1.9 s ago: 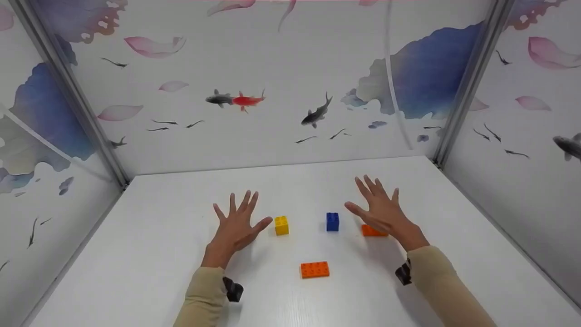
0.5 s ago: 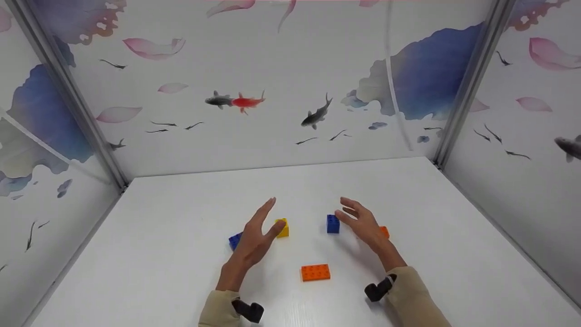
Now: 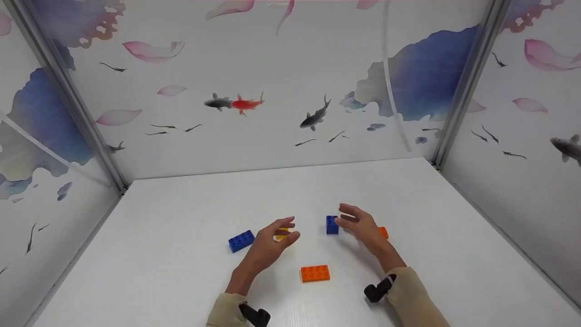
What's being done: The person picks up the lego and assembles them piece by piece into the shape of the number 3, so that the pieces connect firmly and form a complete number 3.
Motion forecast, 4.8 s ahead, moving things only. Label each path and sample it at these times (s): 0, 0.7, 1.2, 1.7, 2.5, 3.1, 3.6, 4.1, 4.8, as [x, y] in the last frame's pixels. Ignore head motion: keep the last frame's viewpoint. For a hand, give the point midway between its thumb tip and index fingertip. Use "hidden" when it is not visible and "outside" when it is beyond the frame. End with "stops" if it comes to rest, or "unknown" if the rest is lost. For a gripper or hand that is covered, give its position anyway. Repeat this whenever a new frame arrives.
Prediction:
small square blue brick: [332, 225] [332, 225] [333, 225] [329, 218] [326, 236] [324, 262] stops
left hand: [302, 226] [310, 252] [316, 268] stops
right hand: [340, 212] [339, 219] [338, 220] [336, 213] [333, 232] [331, 256] [329, 261] stops

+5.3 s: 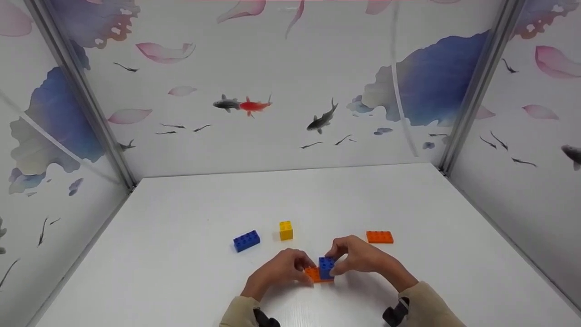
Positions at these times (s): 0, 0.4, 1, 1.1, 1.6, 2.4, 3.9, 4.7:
long blue brick: [246, 241] [246, 241] [246, 241] [246, 241] [246, 241] [247, 239] [275, 223] [306, 243]
left hand: [319, 274] [318, 273] [302, 250] [298, 245] [266, 229] [252, 235] [278, 223] [310, 241]

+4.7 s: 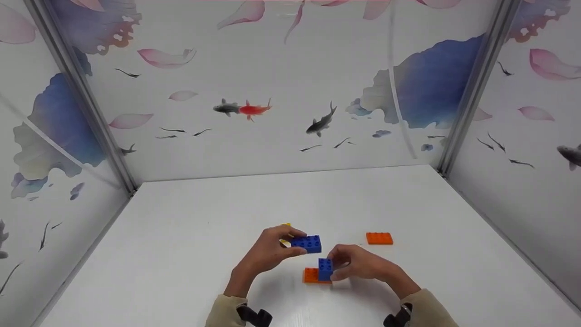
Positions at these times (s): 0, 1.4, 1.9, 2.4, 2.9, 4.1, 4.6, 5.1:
long blue brick: [306, 244] [318, 260] stops
left hand: [310, 243] [323, 259] [324, 259] [323, 260] [322, 261] [288, 227] stops

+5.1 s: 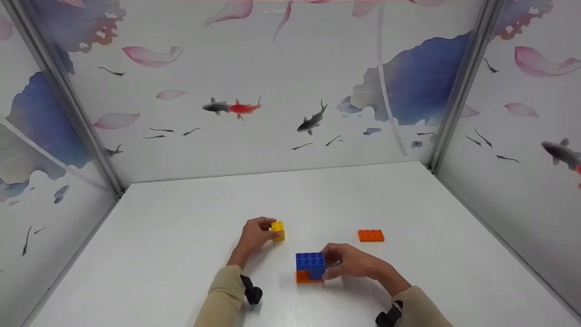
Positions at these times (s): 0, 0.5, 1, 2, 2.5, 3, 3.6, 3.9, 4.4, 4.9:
small square yellow brick: [278, 231] [281, 224] [291, 220] [311, 242] [318, 250] stops
left hand: [283, 228] [287, 219] [297, 217] [315, 236] [322, 244] [322, 247] [323, 249] [323, 249] [322, 250] [310, 258]

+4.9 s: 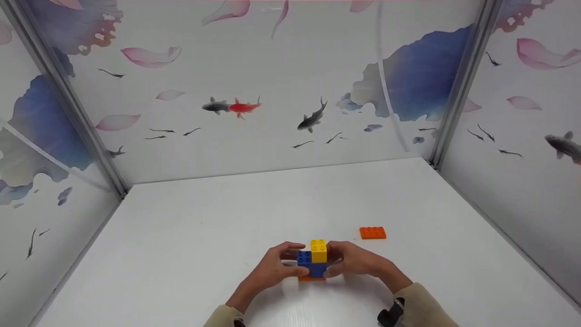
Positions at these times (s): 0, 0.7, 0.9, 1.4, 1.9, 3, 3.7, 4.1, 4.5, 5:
flat orange plate brick: [372, 233] [372, 233] [372, 233] [372, 233] [372, 233] [372, 233] [367, 216] [356, 212] [344, 211] [323, 222]
right hand: [325, 264] [329, 261] [336, 246] [368, 215] [383, 216] [382, 235] [376, 219] [367, 214] [354, 211] [334, 223]

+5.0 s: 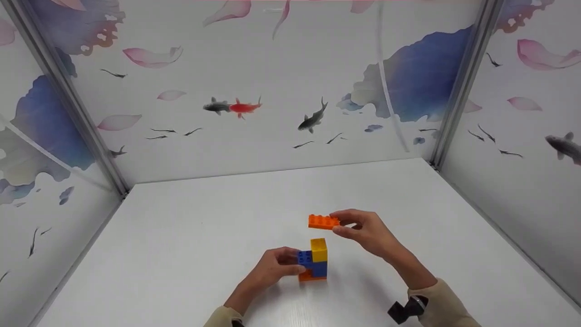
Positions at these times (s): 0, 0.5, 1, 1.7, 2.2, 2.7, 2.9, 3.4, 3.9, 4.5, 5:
small square blue brick: [320, 272] [320, 272] [319, 272] [320, 273] [320, 271] [318, 256] [320, 247] [320, 241] [323, 234] [322, 235] [324, 243]
long blue brick: [310, 261] [310, 261] [310, 262] [310, 263] [310, 262] [308, 244] [311, 234] [315, 224] [314, 221] [315, 221] [318, 230]
small square yellow brick: [320, 250] [319, 254] [319, 256] [319, 256] [319, 255] [317, 236] [318, 222] [323, 213] [321, 208] [321, 210] [322, 218]
flat orange plate brick: [310, 277] [311, 277] [310, 277] [311, 277] [311, 276] [309, 263] [313, 254] [312, 247] [316, 244] [316, 244] [320, 252]
flat orange plate brick: [323, 222] [313, 238] [311, 242] [311, 244] [312, 242] [308, 222] [309, 209] [317, 200] [315, 197] [314, 200] [316, 209]
left hand: [309, 259] [309, 259] [310, 259] [309, 261] [309, 258] [306, 241] [308, 231] [310, 220] [313, 230] [312, 230] [313, 240]
right hand: [334, 223] [323, 236] [321, 242] [321, 244] [322, 243] [325, 237] [327, 233] [330, 221] [330, 219] [329, 224] [332, 233]

